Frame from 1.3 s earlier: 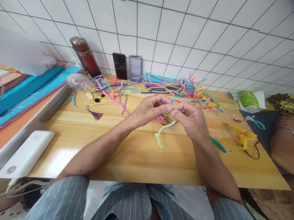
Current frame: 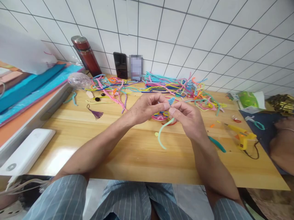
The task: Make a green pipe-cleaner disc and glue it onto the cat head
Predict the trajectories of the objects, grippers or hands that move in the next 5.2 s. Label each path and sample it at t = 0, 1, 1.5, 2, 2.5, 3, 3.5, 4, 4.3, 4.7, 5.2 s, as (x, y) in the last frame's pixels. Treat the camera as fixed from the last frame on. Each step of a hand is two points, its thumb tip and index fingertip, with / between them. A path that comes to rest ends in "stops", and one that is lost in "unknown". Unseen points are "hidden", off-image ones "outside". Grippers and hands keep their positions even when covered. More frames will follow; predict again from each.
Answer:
light green pipe cleaner (coiled into a disc): (163, 127) (167, 129) (166, 127) (172, 131) (167, 128) (175, 133) (170, 127) (181, 133) (177, 130) (168, 127) (178, 132)
left hand: (177, 106)/(166, 109) (177, 107)/(168, 108) (176, 97)/(166, 108) (175, 106)/(165, 109) (172, 98)/(166, 108) (176, 108)/(163, 110) (172, 98)/(165, 108) (175, 113)/(167, 112) (176, 109)/(166, 111) (173, 97)/(164, 107) (177, 108)/(166, 110)
right hand: (167, 109)/(169, 114) (168, 107)/(171, 112) (163, 109)/(166, 116) (166, 109)/(170, 115) (162, 110)/(166, 116) (164, 112)/(169, 117) (163, 109)/(166, 116) (165, 116)/(172, 122) (167, 110)/(171, 117) (162, 108)/(165, 116) (165, 112)/(171, 119)

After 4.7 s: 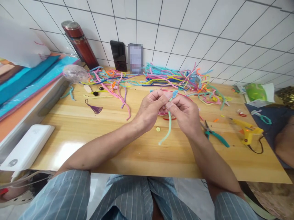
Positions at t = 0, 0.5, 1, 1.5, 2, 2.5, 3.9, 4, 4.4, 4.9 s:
light green pipe cleaner (coiled into a disc): (170, 122) (182, 127) (172, 121) (177, 120) (175, 119) (172, 118) (181, 122) (179, 120) (173, 118) (182, 122)
left hand: (177, 89)/(167, 101) (182, 101)/(168, 104) (177, 90)/(166, 102) (182, 93)/(171, 100) (181, 93)/(169, 101) (174, 87)/(168, 101) (182, 104)/(170, 106) (182, 101)/(170, 104) (177, 94)/(170, 100) (181, 105)/(171, 104)
right hand: (165, 102)/(167, 110) (168, 107)/(174, 114) (165, 103)/(171, 111) (169, 102)/(174, 107) (169, 100)/(174, 107) (170, 98)/(172, 104) (168, 103)/(175, 108) (168, 102)/(175, 107) (169, 98)/(172, 104) (169, 103)/(176, 108)

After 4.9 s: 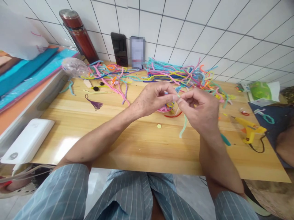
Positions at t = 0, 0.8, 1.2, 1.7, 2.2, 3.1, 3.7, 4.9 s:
light green pipe cleaner (coiled into a disc): (185, 119) (183, 116) (177, 113) (177, 112) (176, 110) (178, 112) (174, 106) (178, 107)
left hand: (185, 100)/(175, 100) (185, 100)/(175, 97) (182, 89)/(173, 94) (184, 90)/(175, 95) (182, 90)/(170, 94) (175, 97)/(171, 98) (179, 89)/(170, 95) (180, 92)/(172, 97)
right hand: (172, 98)/(180, 104) (174, 96)/(179, 102) (172, 94)/(175, 99) (173, 93)/(177, 101) (171, 94)/(174, 100) (171, 96)/(175, 101) (172, 93)/(175, 97) (173, 95)/(177, 100)

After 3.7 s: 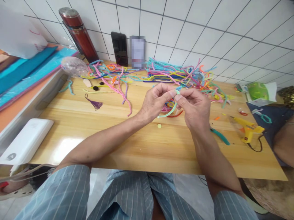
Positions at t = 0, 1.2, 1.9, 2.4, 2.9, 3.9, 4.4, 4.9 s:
light green pipe cleaner (coiled into a disc): (175, 106) (178, 107) (182, 112) (192, 145) (168, 141) (166, 141) (183, 141) (142, 108)
teal-handled pliers: (218, 134) (218, 134) (218, 134) (218, 134) (218, 134) (218, 134) (218, 134) (211, 130)
left hand: (181, 89)/(171, 95) (182, 92)/(173, 97) (187, 102)/(179, 106) (193, 130)/(185, 133) (168, 134)/(165, 134) (168, 139)/(162, 139) (187, 139)/(175, 138) (143, 108)/(136, 109)
right hand: (173, 93)/(176, 97) (174, 95)/(178, 100) (180, 106)/(182, 108) (188, 134)/(191, 134) (165, 137)/(167, 136) (164, 138)/(166, 139) (181, 137)/(180, 140) (204, 137)/(215, 130)

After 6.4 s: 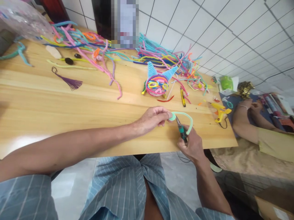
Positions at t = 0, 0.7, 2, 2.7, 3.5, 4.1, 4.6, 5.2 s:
light green pipe cleaner (coiled into a disc): (175, 115) (175, 119) (174, 128) (169, 119) (168, 121) (169, 120) (168, 122) (168, 113)
teal-handled pliers: (182, 130) (182, 127) (178, 129) (199, 118) (200, 121) stops
short light green pipe-cleaner offcut: hidden hidden hidden (176, 108) (176, 108) hidden hidden (193, 104)
left hand: (177, 116)/(170, 118) (177, 120)/(171, 121) (175, 128)/(171, 130) (175, 118)/(168, 120) (170, 119)/(167, 122) (172, 119)/(167, 122) (172, 121)/(166, 122) (170, 111)/(165, 114)
right hand: (181, 138)/(179, 128) (180, 133)/(179, 123) (175, 132)/(173, 128) (193, 121)/(201, 118) (182, 110)/(182, 112) (138, 153)/(134, 148) unknown

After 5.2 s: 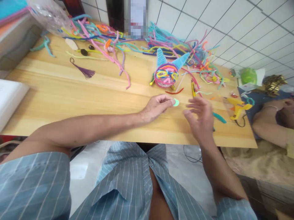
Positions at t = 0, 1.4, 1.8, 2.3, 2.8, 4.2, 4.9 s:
light green pipe cleaner (coiled into a disc): (176, 103) (174, 98) (173, 97) (172, 99) (173, 102) (171, 98) (172, 97)
short light green pipe-cleaner offcut: (205, 94) (212, 95) stops
left hand: (178, 101)/(173, 105) (178, 94)/(171, 101) (175, 93)/(169, 100) (172, 98)/(168, 102) (172, 101)/(169, 105) (178, 96)/(169, 102) (176, 94)/(167, 101)
right hand: (185, 107)/(195, 96) (172, 99)/(173, 97) (168, 97)/(171, 96) (168, 100)/(171, 96) (168, 103)/(170, 98) (170, 97)/(172, 97) (172, 95)/(172, 94)

